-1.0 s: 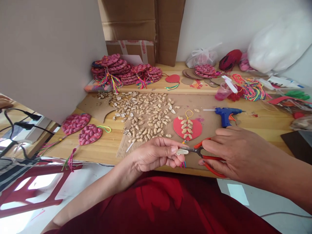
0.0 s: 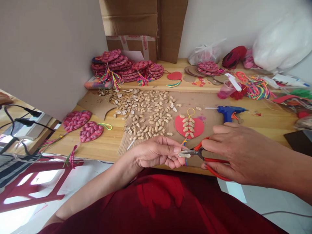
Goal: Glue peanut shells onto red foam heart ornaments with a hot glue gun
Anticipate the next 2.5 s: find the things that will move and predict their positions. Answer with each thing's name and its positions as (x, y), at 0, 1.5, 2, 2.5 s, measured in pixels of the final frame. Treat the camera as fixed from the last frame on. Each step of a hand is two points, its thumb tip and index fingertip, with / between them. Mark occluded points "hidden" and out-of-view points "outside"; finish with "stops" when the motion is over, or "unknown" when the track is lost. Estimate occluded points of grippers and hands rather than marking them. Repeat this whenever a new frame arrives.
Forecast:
red-handled scissors: (206, 157) hidden (264, 143) (251, 147)
trimmed peanut shell: (184, 155) hidden hidden (159, 123)
left hand: (181, 150)/(187, 152) (140, 122)/(143, 118) (148, 121)/(147, 113) (157, 125)/(162, 120)

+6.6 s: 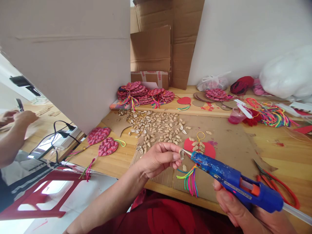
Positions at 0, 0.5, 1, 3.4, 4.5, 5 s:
trimmed peanut shell: (181, 154) (181, 154) (181, 154) (180, 148) stops
left hand: (182, 157)/(182, 154) (181, 156)/(181, 154) (180, 156)/(181, 154) (179, 151)/(178, 150) stops

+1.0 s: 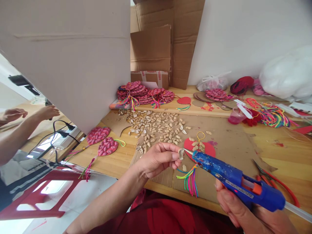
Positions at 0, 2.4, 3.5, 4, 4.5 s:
trimmed peanut shell: (181, 154) (180, 148) (179, 148) (180, 148) (181, 138)
left hand: (181, 156)/(181, 154) (179, 151)/(178, 150) (178, 150)/(179, 149) (179, 150)/(178, 150) (183, 141)/(180, 141)

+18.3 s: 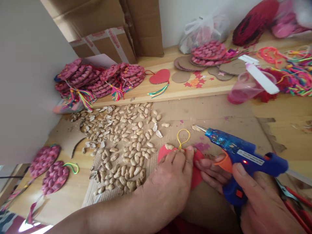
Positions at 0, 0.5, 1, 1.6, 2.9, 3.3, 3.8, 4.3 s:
blue hot glue gun: (242, 155) (244, 156) (246, 157) (283, 151) (263, 149) (259, 148) (256, 143) (251, 145)
left hand: (184, 174)/(193, 151) (181, 175)/(195, 150) (183, 170)/(195, 150) (185, 166)/(192, 146) unknown
right hand: (223, 177)/(220, 164) (228, 164)/(226, 160) (231, 162)/(217, 157) (270, 154)/(248, 155) (256, 153)/(237, 154) (255, 153)/(235, 154) (251, 147)/(233, 150) (250, 147)/(230, 148)

